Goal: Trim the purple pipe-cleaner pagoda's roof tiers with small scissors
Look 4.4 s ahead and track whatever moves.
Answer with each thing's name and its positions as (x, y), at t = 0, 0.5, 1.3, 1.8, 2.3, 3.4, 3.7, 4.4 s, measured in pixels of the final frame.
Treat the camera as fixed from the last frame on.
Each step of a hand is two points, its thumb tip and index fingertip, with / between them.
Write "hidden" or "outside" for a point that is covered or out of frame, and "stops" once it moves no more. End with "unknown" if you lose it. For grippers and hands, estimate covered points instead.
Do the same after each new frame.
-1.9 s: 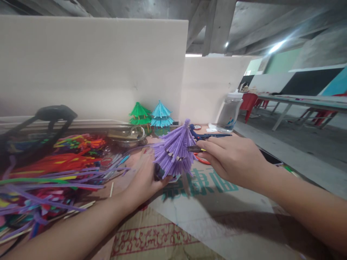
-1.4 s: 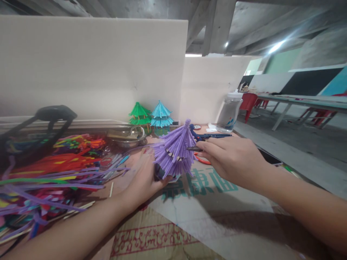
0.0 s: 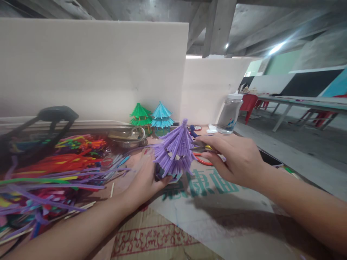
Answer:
small yellow-handled scissors: (206, 147) (203, 147) (203, 147) (203, 147) (203, 147) (203, 147) (203, 147) (198, 144)
left hand: (170, 174)/(167, 153) (171, 176)/(167, 152) (141, 157)/(146, 158) (171, 117)/(171, 117) (171, 121)/(169, 123) (174, 128)/(173, 126) (172, 124)/(171, 123) (173, 128)/(177, 129)
right hand: (202, 155)/(197, 141) (194, 174)/(188, 150) (189, 152)/(189, 145) (187, 158)/(188, 154) (189, 157)/(188, 155) (190, 154)/(187, 151) (202, 131)/(198, 130) (197, 146)/(195, 139)

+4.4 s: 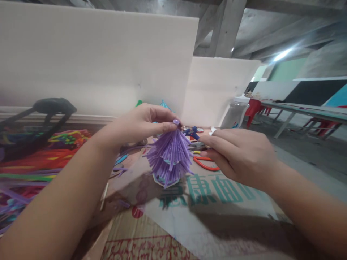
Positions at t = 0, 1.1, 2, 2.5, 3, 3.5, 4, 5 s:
small yellow-handled scissors: (201, 147) (197, 150) (196, 152) stops
right hand: (203, 150)/(201, 142) (198, 152)/(196, 146) (196, 155)/(195, 148) (199, 154)/(196, 149) (197, 156)/(195, 150) (197, 155)/(196, 150) stops

